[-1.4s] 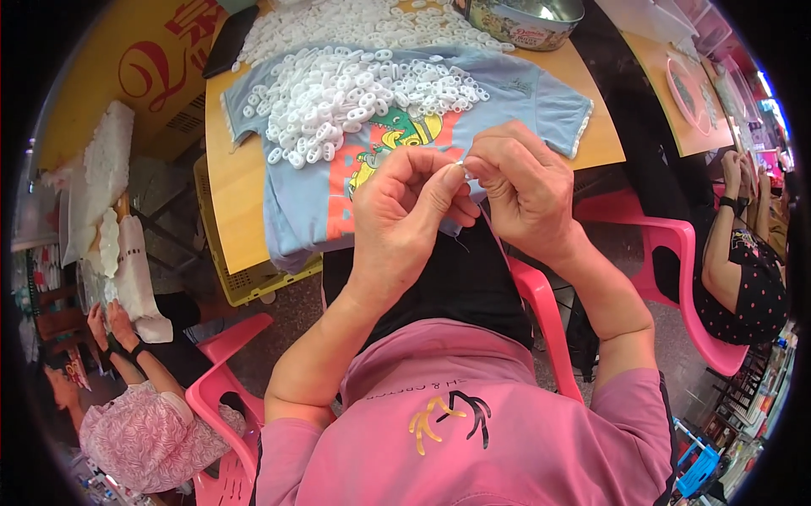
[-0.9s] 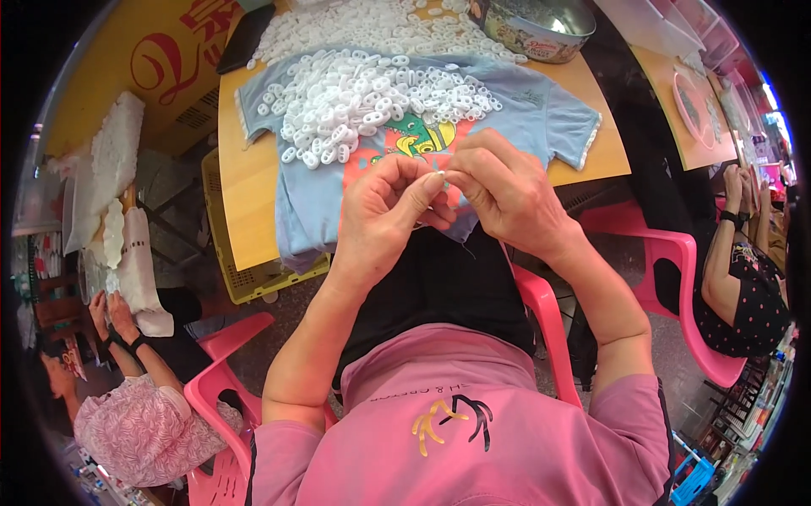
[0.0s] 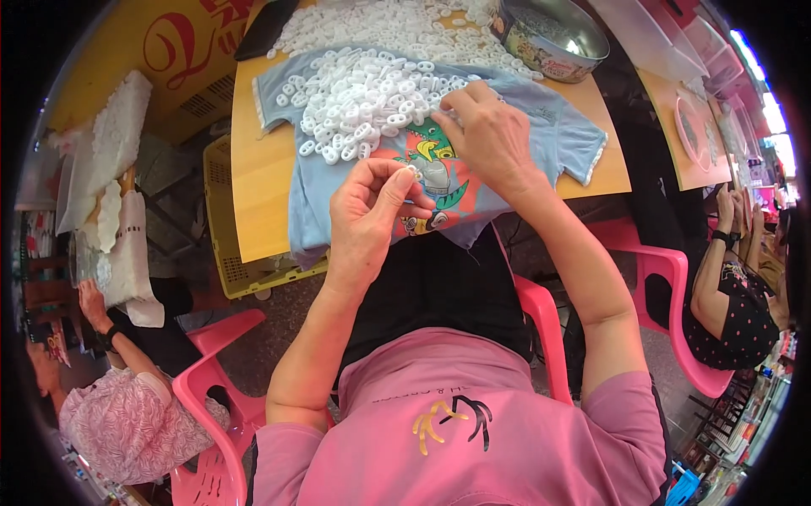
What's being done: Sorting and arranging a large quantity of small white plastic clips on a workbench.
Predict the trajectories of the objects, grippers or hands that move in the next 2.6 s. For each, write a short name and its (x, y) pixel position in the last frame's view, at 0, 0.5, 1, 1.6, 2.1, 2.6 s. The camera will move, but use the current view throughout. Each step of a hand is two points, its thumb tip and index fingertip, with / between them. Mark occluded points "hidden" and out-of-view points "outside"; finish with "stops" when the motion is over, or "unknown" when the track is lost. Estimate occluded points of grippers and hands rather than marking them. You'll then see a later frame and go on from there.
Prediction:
small white plastic clip: (413, 171) (440, 165) (449, 161) (454, 166) (477, 169) (472, 168)
small white plastic clip: hidden (459, 136) (480, 148) (476, 164) (495, 151) (486, 156)
left hand: (406, 171)/(408, 172) (430, 163)/(432, 163) (442, 160)/(444, 155) (440, 164)/(449, 158) (470, 167)/(469, 166) (462, 168)/(467, 163)
right hand: (442, 115)/(450, 106) (471, 135)/(458, 131) (495, 156)/(483, 142) (484, 172)/(482, 156) (517, 152)/(500, 143) (505, 160)/(490, 143)

